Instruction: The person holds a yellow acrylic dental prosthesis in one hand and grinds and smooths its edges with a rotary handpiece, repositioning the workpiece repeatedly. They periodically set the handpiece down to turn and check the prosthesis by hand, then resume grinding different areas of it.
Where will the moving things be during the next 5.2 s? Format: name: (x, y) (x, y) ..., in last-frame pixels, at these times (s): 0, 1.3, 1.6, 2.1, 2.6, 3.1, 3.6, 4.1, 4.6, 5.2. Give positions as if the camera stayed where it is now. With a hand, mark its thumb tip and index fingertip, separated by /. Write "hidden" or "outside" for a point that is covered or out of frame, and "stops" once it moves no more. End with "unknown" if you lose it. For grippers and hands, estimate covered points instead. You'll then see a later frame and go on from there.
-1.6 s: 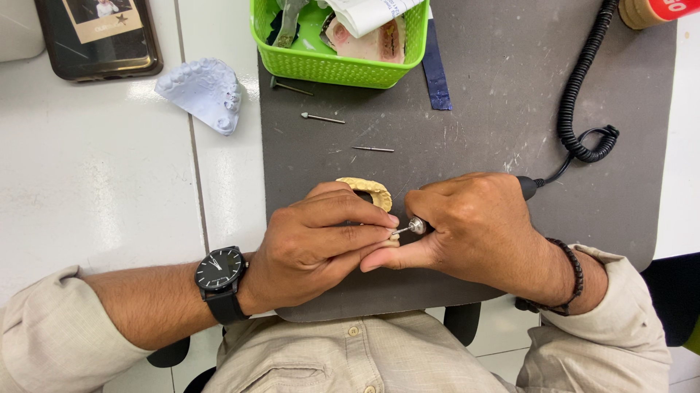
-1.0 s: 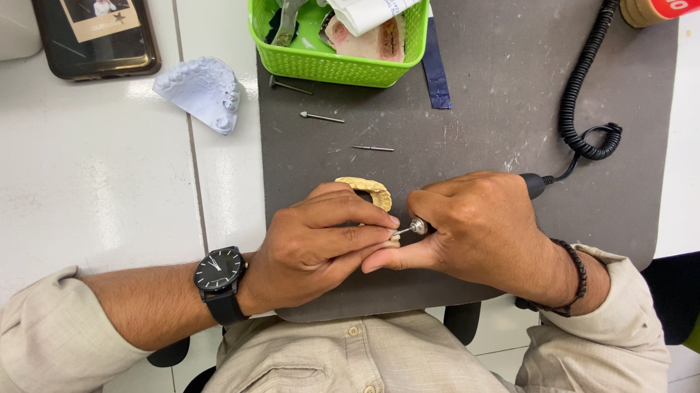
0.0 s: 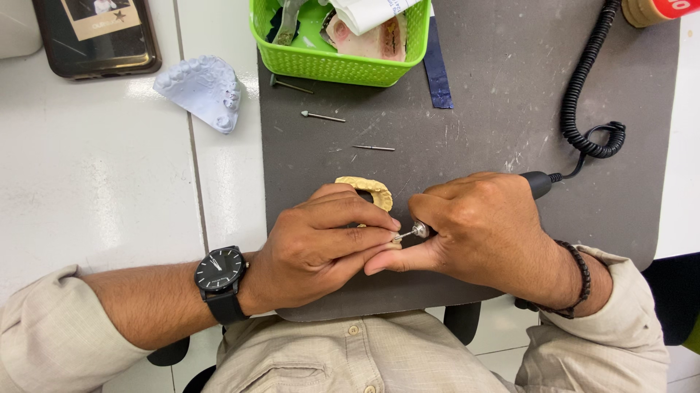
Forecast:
right hand: (374, 279)/(448, 235) (370, 272)/(428, 230) (369, 272)/(428, 231) (368, 273)/(426, 232) (368, 274)/(431, 233) (369, 275)/(430, 234) (368, 275)/(426, 234) (366, 275)/(419, 231) (369, 278)/(432, 232) (370, 278)/(432, 234)

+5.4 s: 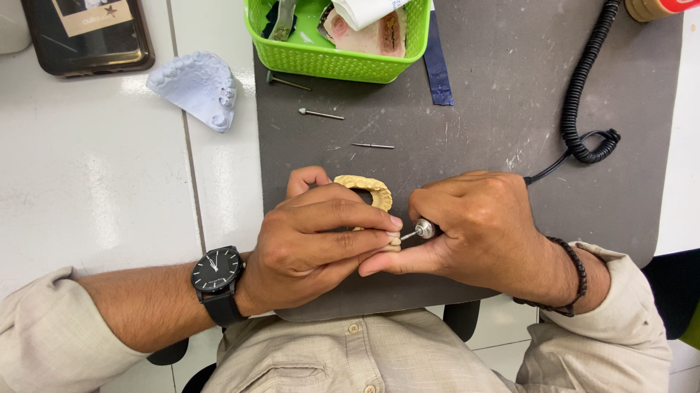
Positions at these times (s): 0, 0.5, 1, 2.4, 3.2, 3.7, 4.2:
right hand: (369, 274)/(432, 229) (367, 276)/(423, 231) (368, 276)/(424, 230) (370, 278)/(425, 229) (372, 282)/(447, 235) (373, 279)/(445, 235) (366, 278)/(416, 232)

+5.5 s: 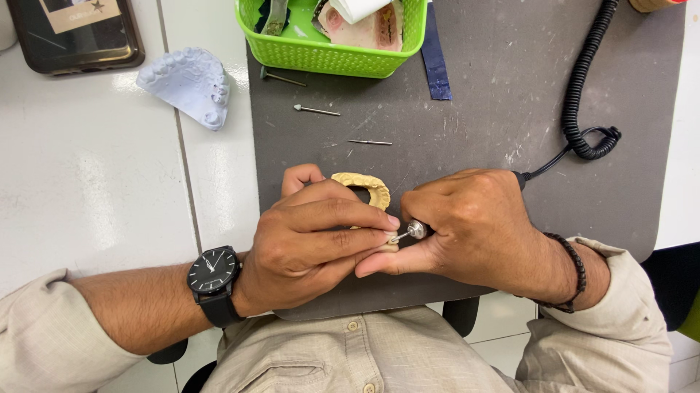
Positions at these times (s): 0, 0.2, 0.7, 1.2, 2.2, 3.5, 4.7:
yellow dental arch prosthesis: (375, 188) (376, 188) (377, 188) (377, 189) (376, 189) (375, 189) (363, 215)
corded rotary handpiece: (417, 229) (418, 233) (420, 228) (418, 230) (421, 234) (419, 232) (444, 217)
left hand: (378, 256)/(385, 242) (379, 256)/(386, 242) (379, 255)/(386, 243) (377, 258)/(385, 244) (381, 257)/(386, 248) (379, 264)/(386, 245) (377, 205)/(382, 192)
right hand: (366, 276)/(417, 228) (365, 277)/(420, 233) (367, 279)/(416, 226) (368, 278)/(415, 227) (369, 283)/(443, 237) (369, 279)/(428, 233) (393, 200)/(394, 182)

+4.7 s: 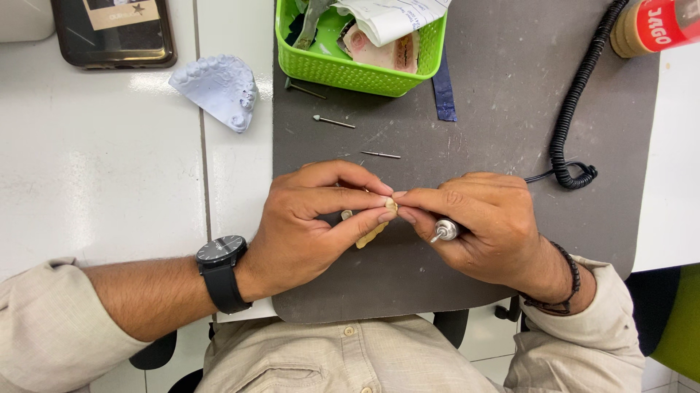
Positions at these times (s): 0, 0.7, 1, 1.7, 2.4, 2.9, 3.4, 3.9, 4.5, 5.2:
yellow dental arch prosthesis: (372, 224) (382, 207) (382, 196) (384, 198) stops
corded rotary handpiece: (447, 229) (447, 240) (453, 263) (456, 248) (418, 240) (417, 242) (416, 242) (416, 243) stops
left hand: (385, 215)/(391, 204) (389, 234)/(393, 218) (393, 245)/(397, 229) (386, 255)/(387, 237) (374, 265)/(389, 240) (375, 267)/(389, 243) stops
right hand: (399, 211)/(402, 195) (403, 221)/(403, 204) (404, 242)/(400, 222) (404, 271)/(441, 226) (372, 274)/(427, 236) (372, 273)/(426, 235) (372, 274)/(426, 238) (371, 277)/(424, 240) (371, 279)/(422, 240) (371, 281)/(417, 241)

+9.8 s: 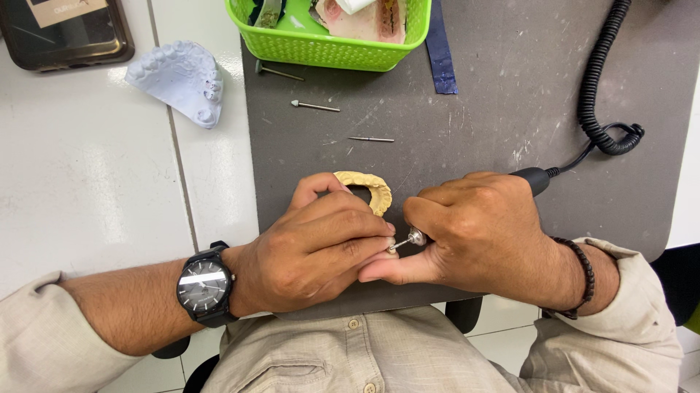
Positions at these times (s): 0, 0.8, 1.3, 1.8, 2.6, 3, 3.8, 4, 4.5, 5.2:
right hand: (367, 281)/(439, 236) (365, 281)/(424, 234) (366, 286)/(427, 237) (366, 287)/(426, 236) (365, 285)/(432, 237) (366, 287)/(430, 236) (364, 283)/(424, 237) stops

